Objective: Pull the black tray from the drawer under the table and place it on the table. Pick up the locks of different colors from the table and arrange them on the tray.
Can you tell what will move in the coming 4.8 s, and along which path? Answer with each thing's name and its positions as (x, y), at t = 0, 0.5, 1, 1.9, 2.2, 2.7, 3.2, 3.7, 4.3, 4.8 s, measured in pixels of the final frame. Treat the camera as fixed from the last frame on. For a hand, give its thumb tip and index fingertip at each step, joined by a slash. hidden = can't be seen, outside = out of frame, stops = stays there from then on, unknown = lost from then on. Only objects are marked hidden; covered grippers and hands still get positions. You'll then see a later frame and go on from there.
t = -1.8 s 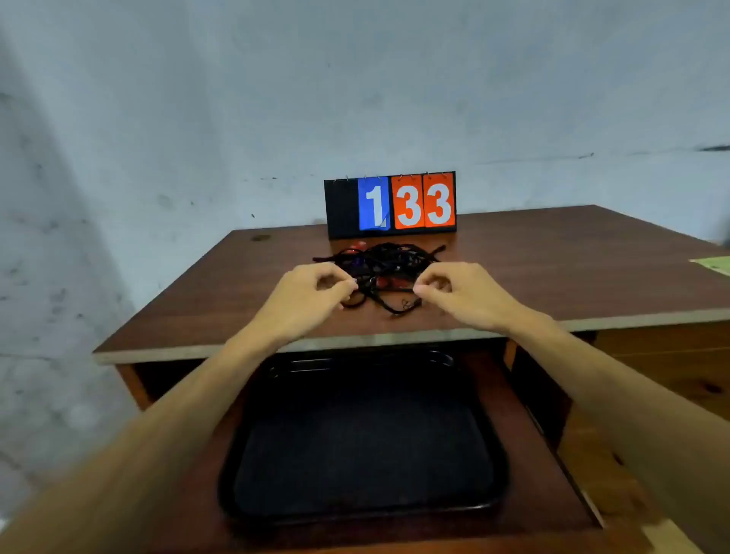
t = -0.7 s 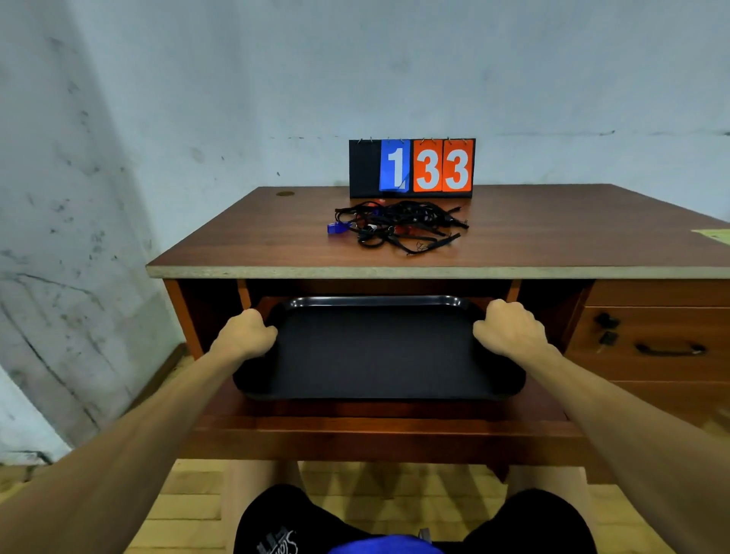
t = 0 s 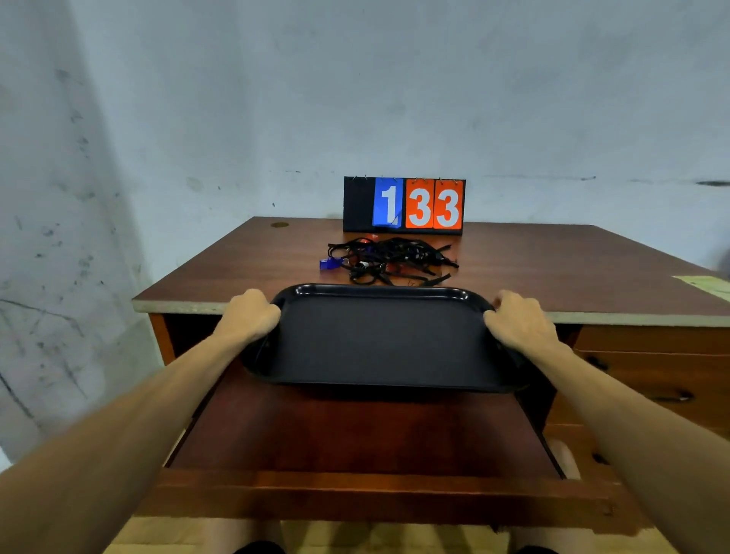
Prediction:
black tray: (383, 339) (392, 296) (394, 278) (388, 273) stops
blue whistle: (330, 264) (330, 264) (330, 264) (330, 264) (337, 257) (330, 245) (323, 232) (334, 262) (337, 268) (339, 261)
black and silver whistle: hidden (367, 254) (367, 254) (367, 254) (369, 250) (370, 242) (371, 234) (362, 267) (357, 263) (363, 260)
left hand: (269, 316)/(264, 324) (295, 287)/(294, 295) (312, 266)/(307, 273) (330, 239)/(332, 234) (333, 245)/(332, 241) (336, 248)/(335, 253) (327, 223)/(326, 221) (332, 248)/(348, 234) (336, 247)/(344, 250) (342, 260)/(345, 247)
right hand: (490, 312)/(493, 312) (485, 284)/(483, 287) (477, 270)/(475, 271) (394, 246)/(391, 244) (368, 242)/(364, 240) (358, 244)/(356, 246) (377, 227)/(377, 220) (369, 253)/(361, 251) (354, 256)/(351, 250) (350, 261)/(353, 251)

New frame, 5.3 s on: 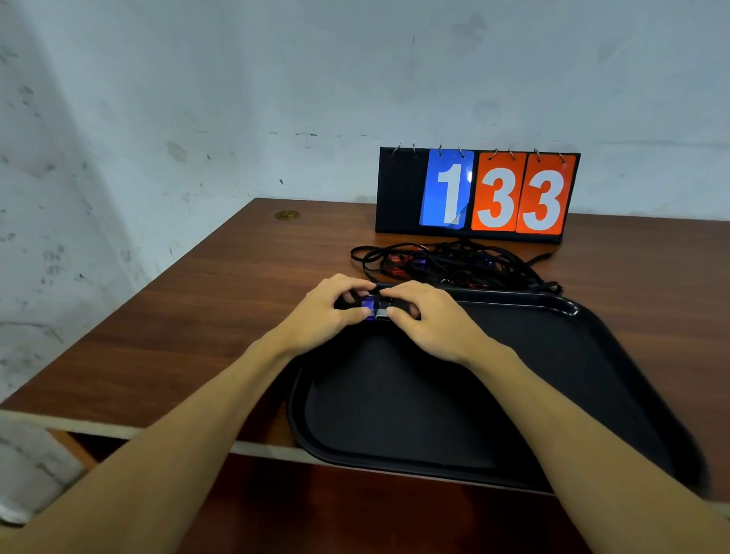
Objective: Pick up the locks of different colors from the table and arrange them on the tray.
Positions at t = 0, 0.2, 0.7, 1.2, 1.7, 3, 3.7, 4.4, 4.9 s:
red whistle: (394, 268) (394, 268) (394, 268) (394, 268) (398, 259) (405, 220) (415, 291) (421, 321) (420, 317)
blue whistle: (420, 264) (420, 264) (420, 264) (420, 264) (420, 264) (453, 224) (453, 293) (462, 316) (465, 313)
left hand: (368, 308)/(378, 284) (367, 309)/(379, 292) (355, 273)/(369, 267) (397, 241)/(406, 243) (399, 247)/(394, 256) (417, 220)/(410, 211) (423, 297)/(424, 277) (431, 291)/(433, 290) (418, 324)/(422, 301)
right hand: (386, 307)/(378, 286) (388, 305)/(379, 285) (442, 276)/(432, 271) (427, 254)/(415, 241) (427, 247)/(432, 255) (445, 220)/(452, 208) (458, 291)/(452, 276) (474, 314)/(453, 293) (451, 313)/(446, 296)

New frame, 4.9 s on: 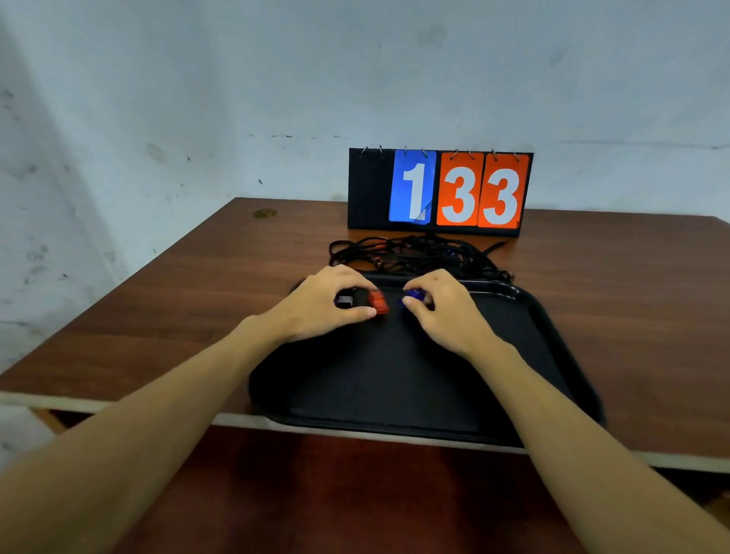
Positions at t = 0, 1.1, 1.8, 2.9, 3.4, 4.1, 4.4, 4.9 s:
blue whistle: (415, 297) (385, 300) stops
left hand: (373, 308)/(378, 287) (339, 307)/(355, 280) (347, 307)/(356, 281) (352, 311)/(357, 282) (353, 248)/(359, 244) (396, 238)/(382, 246) (388, 239)/(386, 238) (382, 214)/(384, 214)
right hand: (406, 298)/(403, 284) (373, 309)/(370, 289) (369, 308)/(369, 285) (363, 314)/(363, 283) (405, 256)/(403, 243) (443, 245)/(433, 243) (445, 247)/(435, 242) (447, 261)/(431, 265)

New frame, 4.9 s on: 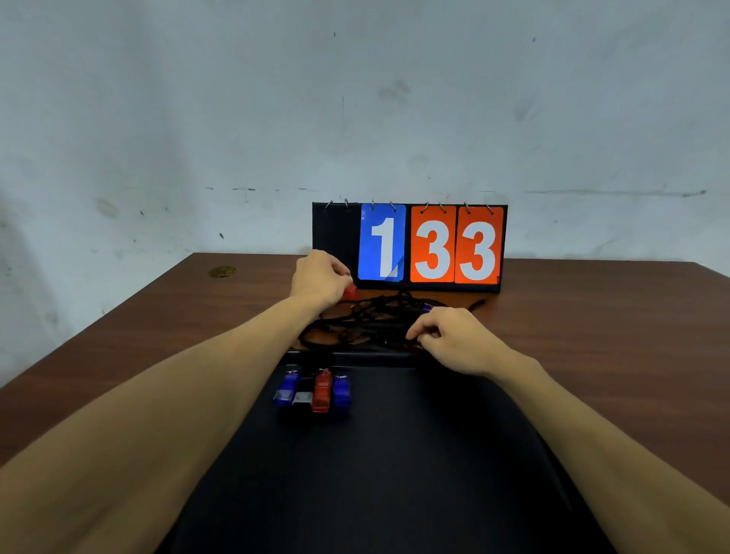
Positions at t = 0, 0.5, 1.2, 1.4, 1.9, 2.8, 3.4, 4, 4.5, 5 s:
red whistle: (349, 292) (375, 289) (391, 373) (392, 391) (382, 394) (358, 392) stops
red whistle: hidden hidden (440, 338) (420, 387) (424, 392) (395, 393) (377, 394) (376, 393) (375, 392) (376, 398)
left hand: (347, 276)/(349, 275) (365, 287)/(362, 279) (396, 375)/(411, 353) (400, 396)/(424, 348) (404, 409)/(396, 370) (361, 406)/(370, 369) (361, 410)/(368, 375) (290, 421)/(311, 370) (304, 407)/(316, 361) (387, 322)/(401, 316)
right hand: (421, 332)/(404, 335) (403, 331)/(412, 333) (448, 332)/(453, 331) (432, 392)/(438, 388) (423, 397)/(403, 375) (384, 407)/(392, 375) (366, 411)/(366, 375) (364, 406)/(360, 370) (362, 407)/(361, 369) (473, 323)/(479, 315)

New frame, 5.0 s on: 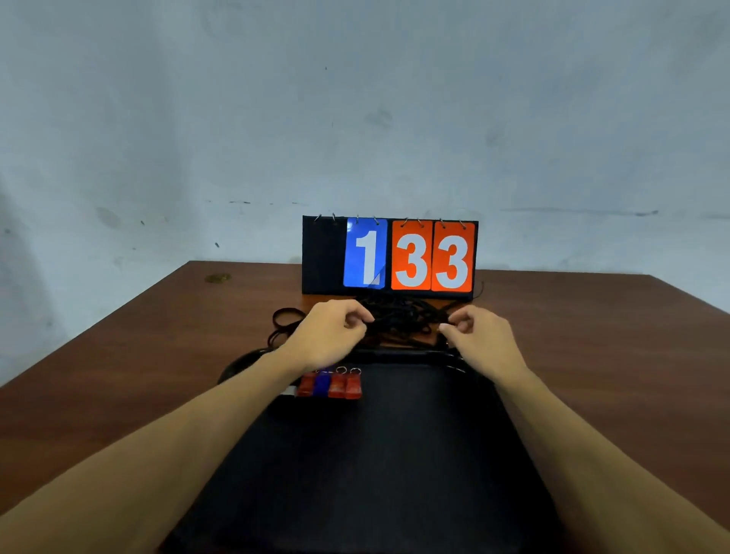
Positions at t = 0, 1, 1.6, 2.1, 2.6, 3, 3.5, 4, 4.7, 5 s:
black and silver whistle: hidden (392, 326) (404, 282) (386, 355) (400, 378) (402, 385) (398, 372) (380, 383) (371, 388) (371, 383)
black whistle: hidden (436, 341) (446, 309) (410, 363) (419, 378) (419, 377) (419, 374) (404, 375) (388, 387) (386, 391)
left hand: (364, 322)/(377, 317) (393, 328)/(388, 316) (403, 290)/(401, 281) (392, 368)/(404, 344) (396, 392)/(412, 362) (399, 392)/(415, 376) (411, 386)/(407, 354) (386, 399)/(392, 364) (375, 404)/(384, 367) (385, 397)/(387, 357)
right hand: (440, 324)/(447, 317) (441, 337)/(439, 324) (453, 308)/(445, 285) (405, 375)/(393, 354) (411, 366)/(404, 363) (434, 365)/(404, 356) (428, 365)/(405, 347) (399, 387)/(395, 361) (386, 403)/(380, 367) (412, 343)/(412, 324)

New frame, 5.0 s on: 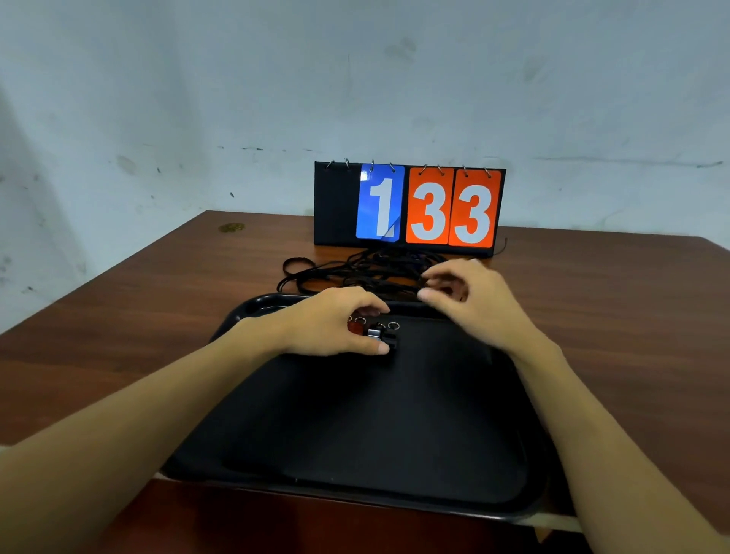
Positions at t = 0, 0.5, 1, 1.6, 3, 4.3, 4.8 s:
blue whistle: hidden hidden hidden hidden (458, 225) (419, 339) (408, 336)
bunch of black cords: (376, 271) (376, 271) (376, 271) (394, 271) (411, 275) (372, 276) (372, 276)
left hand: (387, 345)/(392, 306) (421, 309)/(419, 300) (360, 249)/(364, 260) (388, 246)/(381, 250) (413, 245)/(416, 247) (285, 340)/(292, 297) (284, 336)/(296, 308)
right hand: (419, 293)/(421, 274) (449, 301)/(444, 297) (458, 266)/(457, 263) (404, 243)/(417, 248) (456, 224)/(461, 216) (409, 347)/(410, 327) (400, 348)/(401, 318)

